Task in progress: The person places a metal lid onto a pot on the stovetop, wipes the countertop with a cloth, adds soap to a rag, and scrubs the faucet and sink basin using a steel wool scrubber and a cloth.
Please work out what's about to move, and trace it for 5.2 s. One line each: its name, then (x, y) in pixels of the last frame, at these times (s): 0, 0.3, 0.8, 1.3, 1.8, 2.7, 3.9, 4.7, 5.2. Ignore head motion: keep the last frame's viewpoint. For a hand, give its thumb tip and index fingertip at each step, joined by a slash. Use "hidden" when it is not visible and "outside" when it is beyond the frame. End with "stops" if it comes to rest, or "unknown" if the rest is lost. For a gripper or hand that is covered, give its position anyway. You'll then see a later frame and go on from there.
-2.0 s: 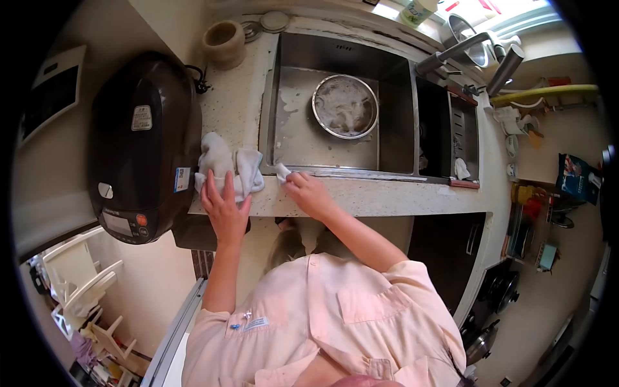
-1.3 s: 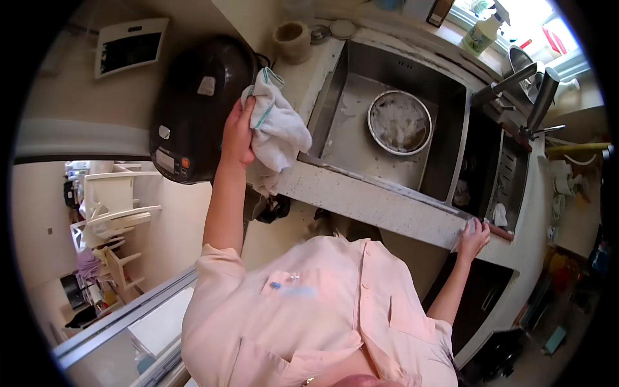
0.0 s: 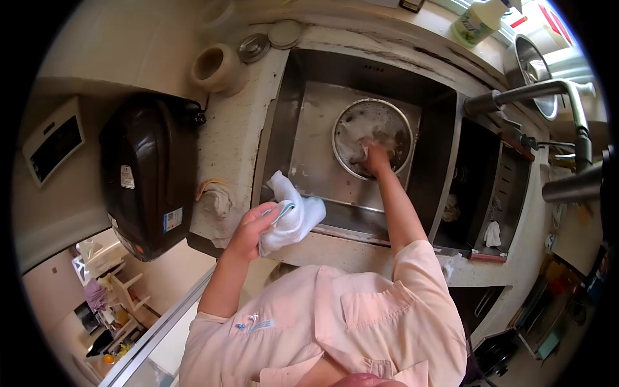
white towel with teal trim: (290, 215) (289, 213) (286, 217) (225, 223) (221, 212) stops
wet white rag: (366, 140) (372, 140) (365, 148) (374, 157) (382, 169) (410, 183) (360, 165) (414, 181) (389, 176)
left hand: (273, 208)/(286, 207) (257, 210)/(267, 207) (252, 217)/(263, 210) (168, 242)/(175, 232) (341, 170)/(332, 152) (401, 155)/(402, 151) (360, 139)/(363, 153) (401, 170)/(404, 160) (370, 156)/(370, 158)
right hand: (360, 158)/(364, 142) (379, 132)/(383, 128) (369, 139)/(367, 139) (378, 146)/(371, 142) (381, 174)/(386, 144) (445, 173)/(425, 152) (382, 177)/(389, 168) (416, 179)/(410, 171) (402, 178)/(400, 172)

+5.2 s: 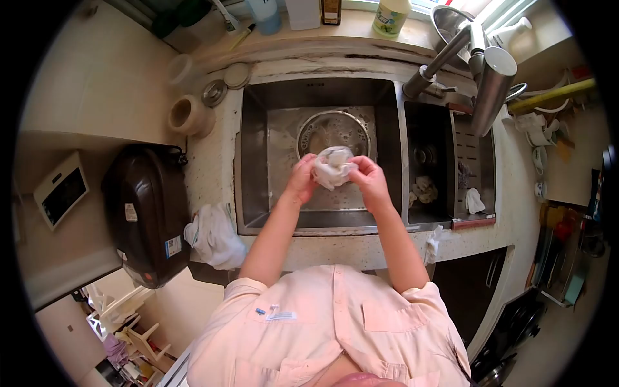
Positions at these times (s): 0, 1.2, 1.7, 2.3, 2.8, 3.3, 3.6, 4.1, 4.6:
wet white rag: (334, 167) (354, 166) (338, 177) (301, 166) (290, 187) (277, 194) (278, 163) (322, 150) (332, 150)
soap bottle with blue cap: (265, 14) (265, 14) (265, 14) (265, 14) (265, 14) (258, 0) (266, 72) (365, 150) (384, 148)
left hand: (320, 157)/(321, 159) (306, 153)/(313, 152) (333, 184)/(336, 173) (290, 156)/(296, 154) (275, 176)/(277, 173) (267, 185)/(266, 180) (266, 159)/(267, 153) (317, 142)/(318, 134) (326, 142)/(326, 136)
right hand: (349, 167)/(347, 163) (371, 146)/(353, 157) (355, 167)/(360, 149) (320, 141)/(324, 132) (272, 31)/(286, 13) (245, 19)/(269, 1) (280, 94)/(280, 57) (395, 152)/(373, 130) (418, 151)/(399, 130)

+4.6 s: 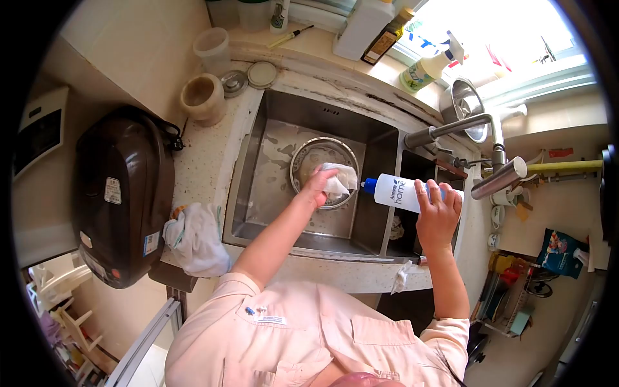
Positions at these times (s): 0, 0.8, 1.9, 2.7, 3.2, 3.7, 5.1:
wet white rag: (339, 179) (313, 168) (330, 176) (315, 176) (307, 176) (306, 178) hidden
soap bottle with blue cap: (411, 194) (367, 117) (336, 33) stops
left hand: (337, 170)/(336, 164) (308, 160)/(304, 154) (334, 175)/(329, 166) (322, 169)/(315, 163) (311, 169)/(314, 166) (302, 165)/(308, 166) (340, 172)/(338, 162)
right hand: (431, 201)/(422, 182) (368, 142)/(384, 116) (338, 167)/(331, 163) (331, 172)/(317, 174) (320, 175)/(309, 176) (330, 172)/(320, 173) (351, 168)/(338, 164)

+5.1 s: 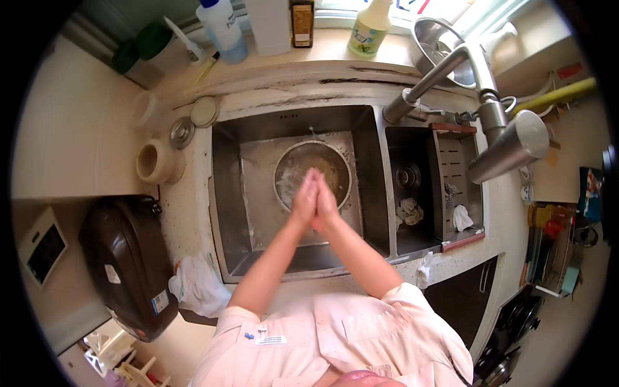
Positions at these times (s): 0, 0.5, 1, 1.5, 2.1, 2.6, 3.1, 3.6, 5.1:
wet white rag: hidden hidden hidden (315, 185) (299, 186) (315, 183) (316, 184) (298, 191) hidden
left hand: (314, 181)/(312, 169) (318, 191)/(316, 177) (327, 195)/(326, 178) (303, 167)/(321, 177) (301, 192)/(296, 177) (293, 185)/(291, 184) (291, 184)/(291, 185) (297, 177)/(307, 175) (301, 174)/(306, 173)
right hand: (321, 175)/(310, 172) (328, 181)/(313, 175) (332, 180)/(313, 177) (336, 186)/(323, 181) (306, 180)/(307, 185) (312, 187)/(317, 174) (314, 186)/(316, 174) (299, 187)/(302, 187) (305, 178)/(300, 181)

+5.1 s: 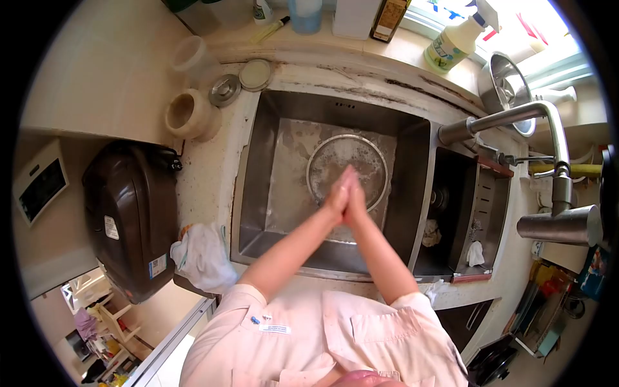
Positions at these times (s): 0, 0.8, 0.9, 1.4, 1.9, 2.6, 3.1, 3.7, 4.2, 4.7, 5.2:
wet white rag: hidden (329, 185) (328, 186) (309, 182) (302, 189) (286, 218) (264, 226) (280, 219) (276, 215) (273, 211) (310, 223)
round stainless steel basin: (347, 174) (347, 174) (347, 174) (346, 175) (351, 188) (346, 182) (299, 195) (330, 190) (381, 241) (321, 195) (343, 209)
crumpled dirty paper scrap: hidden hidden hidden hidden hidden hidden hidden (376, 212) (385, 224) (400, 230) (406, 235)
left hand: (345, 169)/(347, 168) (327, 173)/(330, 172) (328, 175)/(329, 170) (312, 183)/(305, 177) (309, 197)/(304, 187) (303, 203)/(299, 199) (268, 212)/(268, 207) (286, 212)/(277, 215) (281, 272)/(267, 301) (278, 213)/(272, 211) (312, 220)/(306, 215)
right hand: (348, 174)/(338, 174) (362, 166)/(358, 166) (370, 165)/(369, 164) (375, 184)/(381, 182) (384, 199)/(383, 194) (395, 181)/(394, 182) (363, 195)/(373, 191) (388, 209)/(379, 198) (388, 216)/(386, 209) (405, 213)/(399, 218) (406, 229)/(403, 222)

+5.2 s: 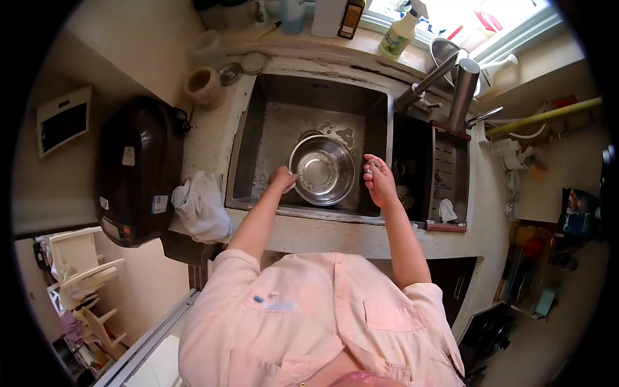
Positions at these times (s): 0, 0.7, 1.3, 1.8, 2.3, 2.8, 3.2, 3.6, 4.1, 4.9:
small folded white wipe: (409, 238) (409, 238) (409, 238) (409, 238) (409, 238) (409, 238) (409, 238) (409, 238) (430, 234) (339, 219)
wet white rag: (293, 181) (287, 209) (263, 252) (212, 329) (208, 306) (260, 267) (332, 254) (387, 247) (396, 245) (396, 245)
crumpled dirty paper scrap: (371, 167) (372, 88) (294, 171) (193, 333) hidden hidden hidden hidden hidden hidden
left hand: (295, 177)/(290, 175) (299, 201)/(295, 200) (281, 240)/(276, 234) (215, 319)/(218, 318) (211, 291)/(216, 290) (252, 266)/(263, 250) (235, 251)/(236, 242) (303, 249)/(305, 242) (352, 239)/(354, 233) (329, 218)/(329, 213)
right hand: (371, 161)/(368, 157) (375, 78)/(371, 93) (292, 178)/(285, 159) (200, 328)/(186, 332) (227, 284)/(220, 277) (277, 258)/(273, 248) (342, 250)/(336, 239) (381, 249)/(386, 233) (436, 242)/(431, 235) (378, 224)/(368, 220)

